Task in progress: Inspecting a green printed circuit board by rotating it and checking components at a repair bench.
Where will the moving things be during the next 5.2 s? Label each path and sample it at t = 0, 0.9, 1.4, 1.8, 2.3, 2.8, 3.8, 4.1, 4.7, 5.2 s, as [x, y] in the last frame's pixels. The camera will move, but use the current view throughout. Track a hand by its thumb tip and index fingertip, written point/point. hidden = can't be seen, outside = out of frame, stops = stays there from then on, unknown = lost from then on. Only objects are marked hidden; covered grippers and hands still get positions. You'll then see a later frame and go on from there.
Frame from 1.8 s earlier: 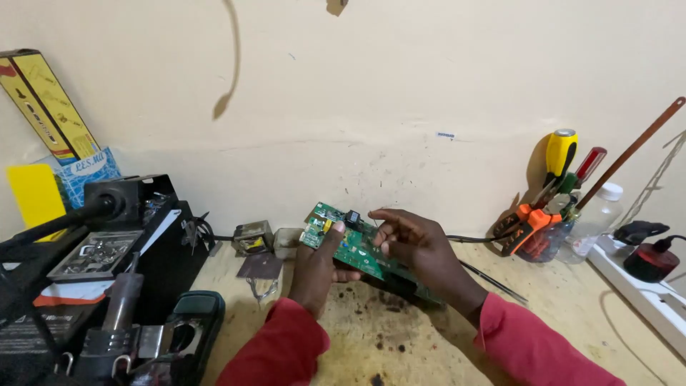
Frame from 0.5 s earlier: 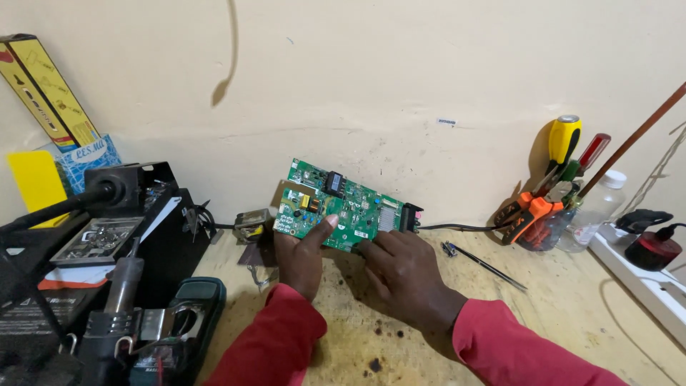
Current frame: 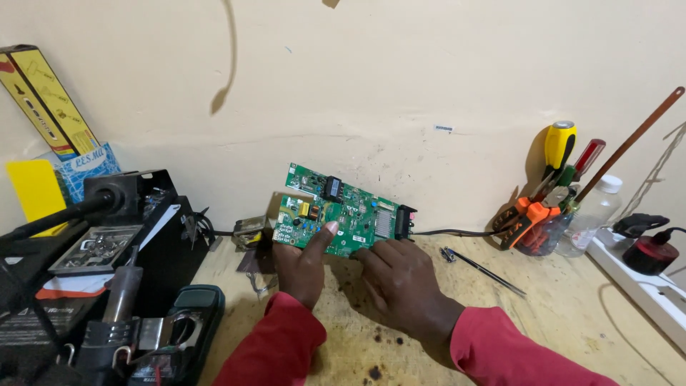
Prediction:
green printed circuit board: [342, 216] [343, 215] [349, 218] [347, 216] [344, 215] [329, 212] [357, 248] [352, 259] stops
left hand: [332, 223]/[313, 246] [332, 227]/[319, 249] [344, 236]/[340, 232] [343, 232]/[343, 233] [343, 233]/[342, 232] [340, 227]/[339, 213] [357, 272]/[380, 231] [346, 237]/[369, 225] [344, 247]/[351, 229] [347, 244]/[355, 231]
right hand: [361, 271]/[358, 256] [361, 273]/[355, 256] [362, 273]/[354, 262] [364, 270]/[350, 259] [359, 266]/[357, 264] [355, 270]/[360, 270] [389, 237]/[380, 229] [383, 244]/[378, 241] [395, 231]/[376, 228] [386, 239]/[376, 236]

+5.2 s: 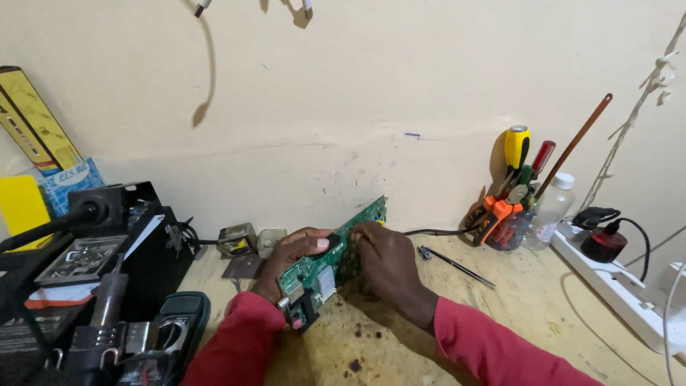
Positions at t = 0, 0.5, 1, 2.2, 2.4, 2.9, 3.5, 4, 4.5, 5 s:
left hand: [325, 245]/[334, 233] [323, 236]/[334, 228] [334, 238]/[346, 221] [340, 240]/[350, 220] [336, 240]/[345, 220] [332, 240]/[343, 220] [323, 243]/[338, 225] [307, 244]/[328, 228] stops
right hand: [361, 238]/[352, 236] [361, 262]/[367, 239] [366, 248]/[367, 248] [370, 244]/[356, 241] [367, 256]/[367, 248] [364, 245]/[360, 245] [369, 234]/[347, 230] [356, 242]/[350, 235] [359, 236]/[341, 226] [357, 224]/[346, 220]

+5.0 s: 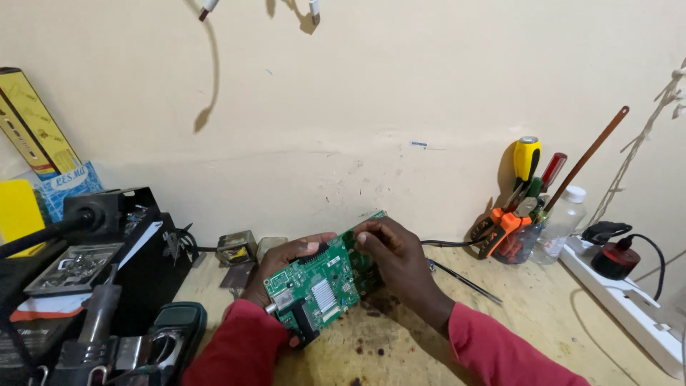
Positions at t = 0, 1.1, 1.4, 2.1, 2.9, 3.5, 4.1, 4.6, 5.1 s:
green printed circuit board: [330, 273] [330, 272] [332, 275] [337, 281] [337, 284] [342, 284] [341, 285] [339, 283] [336, 282]
left hand: [314, 251]/[334, 238] [313, 244]/[330, 238] [320, 248]/[334, 239] [329, 247]/[342, 239] [331, 257]/[336, 242] [336, 260]/[347, 248] [339, 260]/[347, 246] [339, 255]/[344, 244] [332, 254]/[344, 241]
right hand: [364, 232]/[352, 228] [359, 235]/[350, 237] [362, 241]/[354, 239] [372, 262]/[370, 253] [371, 258]/[362, 255] [371, 261]/[368, 260] [367, 253]/[367, 269] [369, 255]/[353, 267] [365, 261]/[368, 266]

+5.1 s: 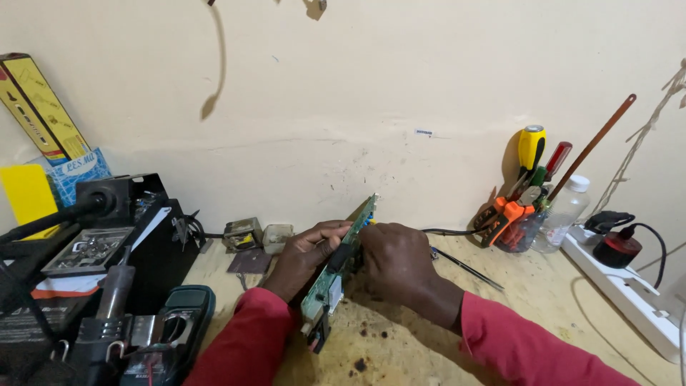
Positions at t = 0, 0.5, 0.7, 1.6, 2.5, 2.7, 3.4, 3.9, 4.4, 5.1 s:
left hand: [338, 237]/[349, 226] [335, 234]/[346, 224] [332, 234]/[346, 222] [334, 230]/[348, 218] [331, 226]/[346, 216] [333, 224]/[346, 215] [329, 222]/[343, 213] [331, 225]/[343, 215] [332, 227]/[346, 215] [329, 224]/[339, 213]
right hand: [369, 244]/[372, 250] [365, 245]/[362, 242] [363, 254]/[366, 248] [369, 236]/[359, 244] [365, 246]/[366, 241] [364, 223]/[359, 231] [363, 246]/[360, 235] [354, 254]/[360, 246] [362, 250]/[363, 250] [365, 227]/[353, 224]

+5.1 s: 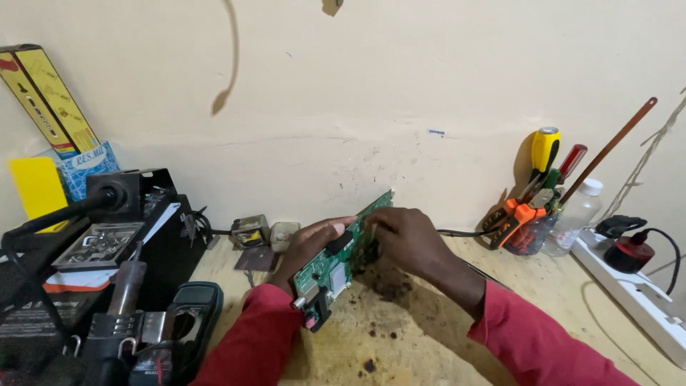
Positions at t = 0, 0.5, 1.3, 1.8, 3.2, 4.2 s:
right hand: [376, 227]/[364, 224] [377, 225]/[372, 216] [386, 215]/[371, 212] [375, 219]/[368, 214] [371, 231]/[369, 227] [379, 226]/[366, 230]

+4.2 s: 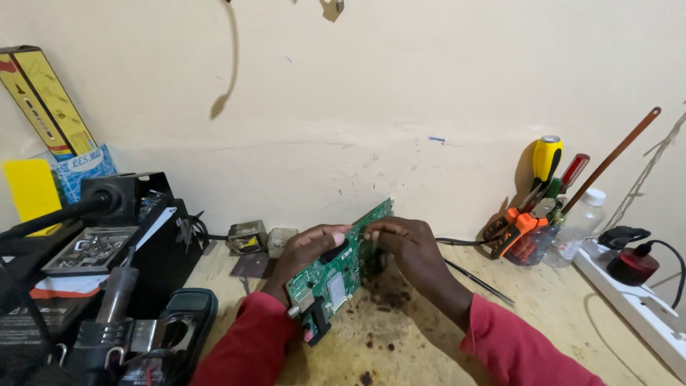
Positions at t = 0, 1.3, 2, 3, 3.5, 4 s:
right hand: [377, 232]/[363, 235] [372, 250]/[361, 241] [364, 250]/[354, 237] [368, 224]/[366, 230] [372, 221]/[365, 240] [362, 239]/[356, 236]

